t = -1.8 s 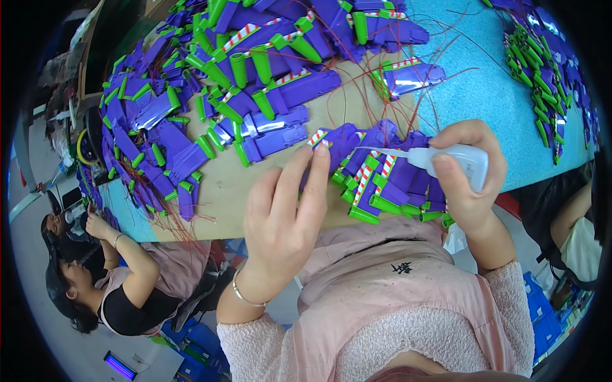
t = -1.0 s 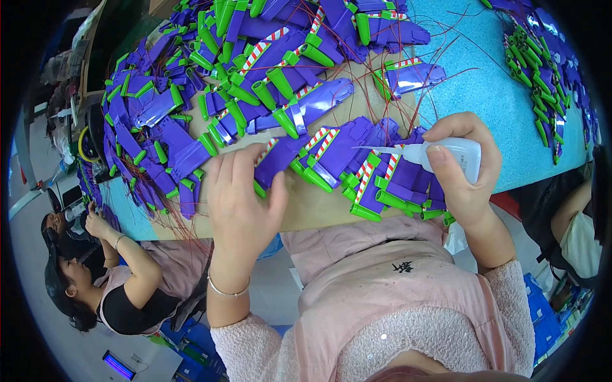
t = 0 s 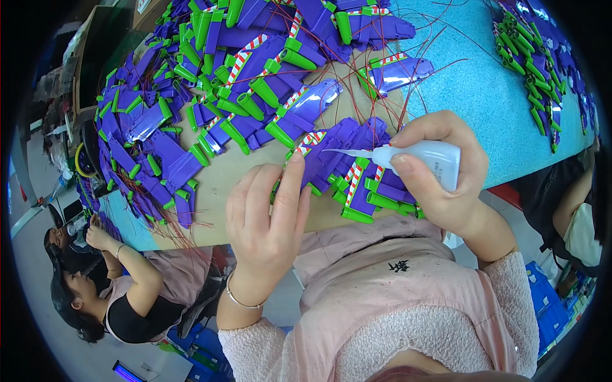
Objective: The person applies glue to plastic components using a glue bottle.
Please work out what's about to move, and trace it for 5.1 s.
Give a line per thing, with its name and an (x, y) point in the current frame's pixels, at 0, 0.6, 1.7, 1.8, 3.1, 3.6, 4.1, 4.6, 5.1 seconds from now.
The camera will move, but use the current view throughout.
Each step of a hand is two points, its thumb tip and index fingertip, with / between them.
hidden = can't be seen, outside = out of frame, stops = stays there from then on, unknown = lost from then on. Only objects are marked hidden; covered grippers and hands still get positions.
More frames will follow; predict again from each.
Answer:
white glue bottle: (427, 162) (458, 156) (433, 175) (431, 179) (508, 161) (508, 160) (471, 170) (450, 187) (456, 184)
purple and green toy wing: (312, 162) (336, 166) hidden hidden hidden hidden hidden hidden hidden
purple and green toy wing: (304, 112) (311, 104) (309, 176) (309, 177) (411, 168) stops
purple and green toy wing: (399, 74) (399, 74) (399, 74) (399, 74) (413, 71) (408, 8) (320, 190) (322, 187) (335, 185)
left hand: (295, 191)/(295, 157) (324, 158)/(316, 126) (289, 209)/(287, 161) (289, 210)/(288, 160) (391, 90)/(394, 73) (414, 32)/outside (307, 211)/(301, 172) (309, 209)/(302, 170) (301, 207)/(316, 174)
right hand: (385, 162)/(396, 142) (426, 149)/(436, 130) (398, 174)/(406, 154) (395, 179)/(403, 159) (511, 148)/(498, 139) (516, 142)/(500, 139) (454, 161)/(454, 148) (413, 190)/(422, 168) (414, 188)/(426, 166)

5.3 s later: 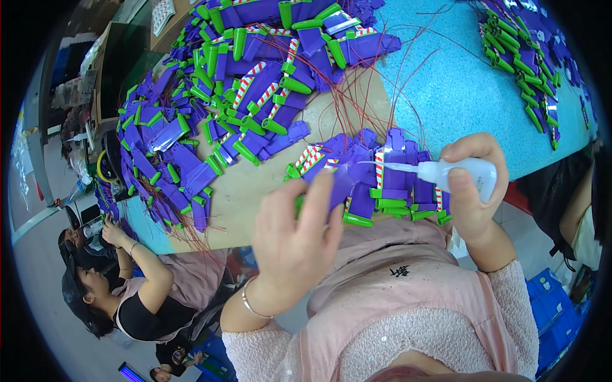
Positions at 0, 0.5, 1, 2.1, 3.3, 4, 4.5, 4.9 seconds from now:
white glue bottle: (466, 177) (466, 175) (453, 171) (431, 180) (402, 129) (455, 61) (457, 55) (457, 55)
purple and green toy wing: (339, 183) (361, 176) (361, 176) (361, 176) (361, 176) hidden hidden hidden
purple and green toy wing: hidden (307, 54) (277, 191) (316, 187) (335, 183) hidden hidden hidden
bunch of purple toy wings: hidden hidden hidden hidden (367, 176) (367, 176) (370, 176) (371, 159)
left hand: (329, 208)/(325, 174) (309, 80)/(298, 40) (273, 216)/(248, 177) (294, 218)/(302, 191) (328, 227)/(329, 213) (315, 210)/(317, 193) (301, 176)/(285, 156) (338, 180)/(308, 146)
right hand: (437, 175)/(444, 156) (446, 168)/(450, 152) (431, 167)/(436, 150) (389, 188)/(398, 167) (381, 143)/(384, 108) (439, 69)/(450, 45) (485, 183)/(477, 188) (446, 151)/(428, 176)

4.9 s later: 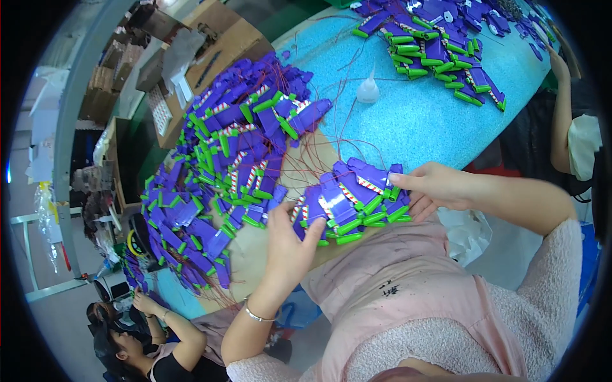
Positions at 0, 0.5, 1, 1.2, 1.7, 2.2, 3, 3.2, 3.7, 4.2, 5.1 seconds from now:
white glue bottle: (367, 91) (367, 91) (367, 91) (367, 91) (367, 91) (367, 91) (367, 91) (367, 91) (367, 91) (367, 91) (415, 132)
bunch of purple toy wings: (349, 201) (348, 206) (335, 207) (341, 170) (352, 53) (373, 51) (446, 64) (449, 52) (457, 60) (445, 60) (445, 60)
pile of purple and green toy wings: (435, 55) (435, 55) (435, 55) (435, 55) (435, 55) (446, 66) (475, 65) (484, 54) (484, 60) (476, 64) (476, 64)
purple and green toy wing: (306, 117) (306, 117) (306, 117) (306, 117) (306, 117) (306, 117) (306, 117) (306, 117) (306, 117) (306, 117) (339, 189)
left hand: (318, 222)/(291, 204) (343, 224)/(323, 194) (345, 226)/(303, 186) (342, 196)/(282, 124) (349, 30)/(351, 42) (374, 23)/(365, 43) (473, 49)/(486, 72) (466, 39)/(473, 62) (422, 145)/(419, 139) (314, 164)/(312, 145) (335, 212)/(325, 175)
right hand: (389, 170)/(395, 196) (352, 210)/(340, 202) (352, 237)/(341, 175) (361, 222)/(371, 115) (338, 17)/(349, 33) (464, 106)/(484, 91) (514, 65)/(519, 60) (469, 78)/(476, 54) (454, 73)/(452, 53) (361, 103)/(370, 63) (409, 140)/(405, 124)

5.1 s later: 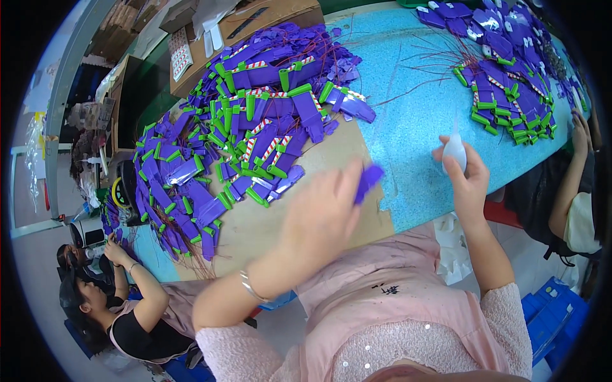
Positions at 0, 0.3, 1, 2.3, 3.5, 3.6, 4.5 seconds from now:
white glue bottle: (454, 153) (452, 171) (441, 182) (431, 200) (419, 200) (421, 198) (419, 191)
purple and green toy wing: (363, 185) (355, 206) (355, 206) (348, 207) (351, 202) (350, 201) (370, 212)
purple and green toy wing: (349, 103) (355, 104) (324, 176) (324, 176) (324, 176) (324, 176) (338, 199)
left hand: (353, 208)/(354, 167) (344, 132)/(362, 107) (320, 214)/(330, 197) (342, 226)/(340, 198) (338, 221)/(345, 198) (338, 220)/(344, 198) (334, 214)/(328, 184)
right hand: (441, 157)/(441, 140) (443, 173)/(438, 157) (442, 182)/(444, 164) (415, 204)/(420, 193) (396, 208)/(401, 193) (397, 207)/(403, 193) (400, 196)/(405, 183)

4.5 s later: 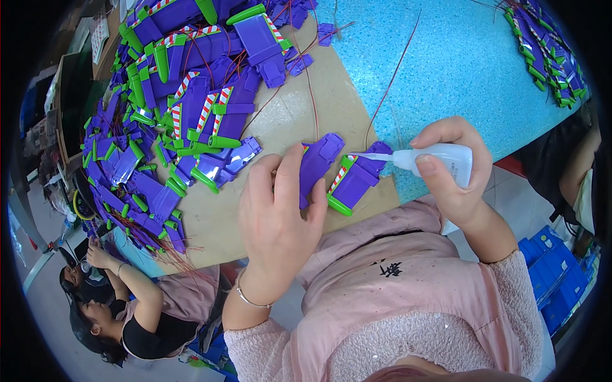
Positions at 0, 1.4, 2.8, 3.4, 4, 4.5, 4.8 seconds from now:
white glue bottle: (444, 162) (451, 162) (450, 174) (458, 167) (438, 192) (445, 188) (445, 153)
purple and green toy wing: (316, 166) (339, 158) (339, 158) (339, 158) (339, 158) (339, 158) hidden
purple and green toy wing: (236, 108) (232, 97) (310, 186) (342, 180) stops
purple and green toy wing: hidden hidden (225, 121) (240, 146) (320, 190) (316, 191) (306, 149)
left hand: (314, 182)/(298, 146) (239, 121)/(221, 85) (317, 197)/(313, 168) (247, 162)/(221, 133) (307, 213)/(303, 174) (297, 214)/(309, 180) (301, 174)/(291, 140)
right hand: (410, 162)/(416, 142) (429, 159)/(429, 139) (416, 179)/(419, 154) (427, 166)/(434, 143) (399, 202)/(406, 179) (403, 197)/(412, 171) (414, 163)/(426, 123)

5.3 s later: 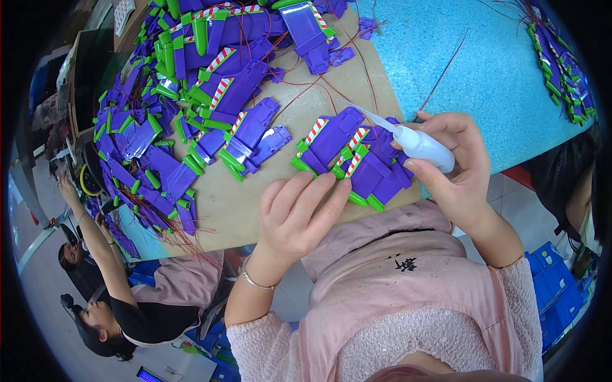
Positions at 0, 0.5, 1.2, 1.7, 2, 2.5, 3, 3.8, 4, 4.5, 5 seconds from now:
white glue bottle: (426, 150) (461, 147) (434, 160) (441, 157) (454, 149) (399, 122) (398, 127) (466, 150) (451, 164) (452, 171) (474, 163)
purple and green toy wing: (250, 135) (253, 133) (316, 156) (309, 164) (321, 152) (348, 148) (348, 148) (348, 148) (348, 148) (348, 148) hidden
purple and green toy wing: (237, 94) (237, 94) (237, 94) (237, 94) (237, 94) (237, 94) (237, 94) (313, 166) (317, 167) (323, 161) (344, 152)
purple and green toy wing: (267, 148) (270, 146) (260, 162) stops
left hand: (330, 200)/(343, 184) (257, 154)/(231, 127) (301, 187)/(296, 144) (293, 186)/(304, 150) (304, 179)/(311, 144) (294, 189)/(305, 170) (305, 185)/(309, 169) (301, 194)/(289, 149) (304, 192)/(299, 149) (298, 192)/(305, 153) (338, 184)/(333, 145)
right hand: (405, 166)/(422, 126) (430, 155)/(447, 120) (401, 157)/(407, 138) (402, 158)/(409, 133) (417, 154)/(426, 123) (378, 138)/(388, 97) (377, 143)/(386, 102) (446, 146)/(446, 125) (420, 161)/(426, 141) (411, 174)/(420, 149) (446, 164)/(446, 139)

